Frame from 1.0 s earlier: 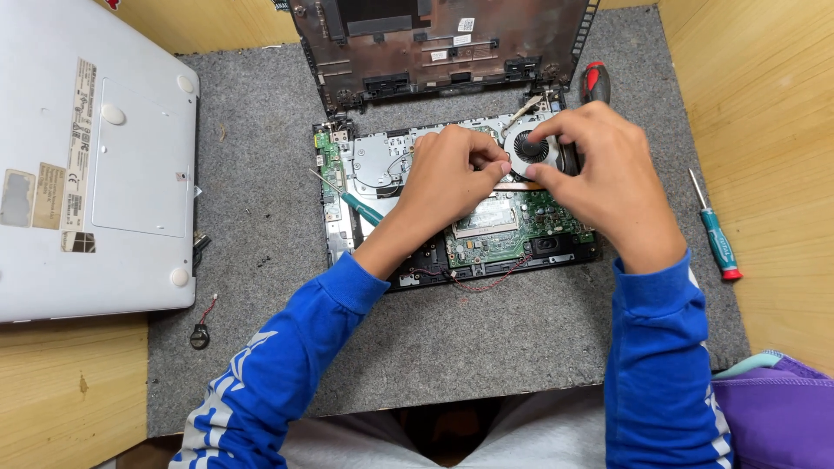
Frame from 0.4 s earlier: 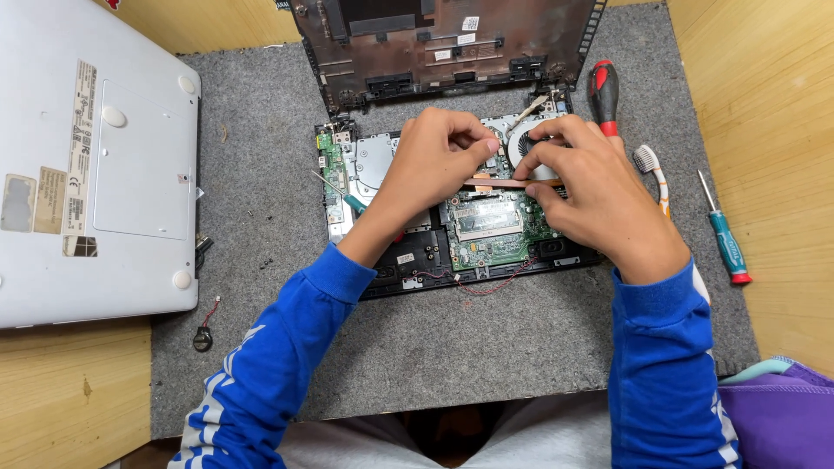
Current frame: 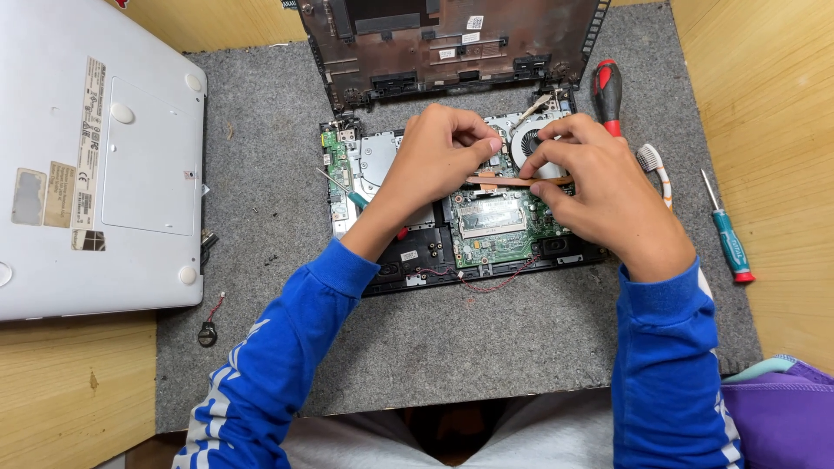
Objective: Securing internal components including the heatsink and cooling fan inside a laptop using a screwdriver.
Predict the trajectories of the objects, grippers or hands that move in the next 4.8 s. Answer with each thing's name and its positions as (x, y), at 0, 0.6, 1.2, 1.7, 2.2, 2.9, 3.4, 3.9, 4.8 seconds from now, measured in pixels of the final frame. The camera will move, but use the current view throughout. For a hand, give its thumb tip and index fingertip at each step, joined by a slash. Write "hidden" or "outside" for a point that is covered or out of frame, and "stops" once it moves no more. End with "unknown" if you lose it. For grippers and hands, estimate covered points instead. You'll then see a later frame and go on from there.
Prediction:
thin black cable with beige taped end: (507, 141) (515, 151) (513, 150) (509, 150) (510, 152) (520, 168) (520, 169) (513, 162) (512, 161)
left hand: (498, 142)/(500, 154) (525, 167)/(531, 156) (504, 150)/(520, 138) (493, 151)/(509, 128) (507, 176)/(513, 193) (500, 167)/(518, 167) (515, 168)/(518, 169) (462, 119)/(474, 119) (424, 152)/(450, 139)
right hand: (539, 186)/(525, 177) (555, 161)/(539, 146) (529, 181)/(512, 163) (522, 173)/(513, 160) (528, 177)/(518, 148) (558, 189)/(535, 173) (545, 194)/(539, 175) (554, 185)/(546, 170) (560, 180)/(550, 171)

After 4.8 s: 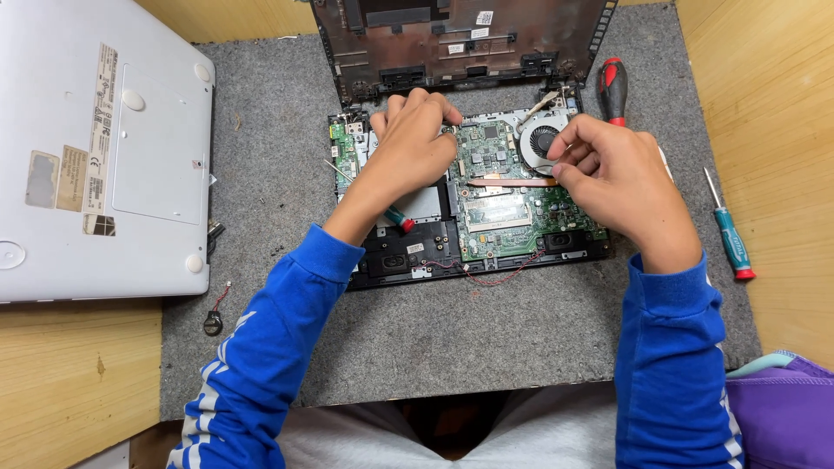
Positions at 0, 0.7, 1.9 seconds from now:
thin black cable with beige taped end: (520, 154) (540, 172) (541, 174)
left hand: (432, 144)/(457, 132) (526, 177)/(540, 181) (533, 170)/(537, 171)
right hand: (567, 173)/(557, 164) (555, 189)/(555, 175) (545, 189)/(553, 176)

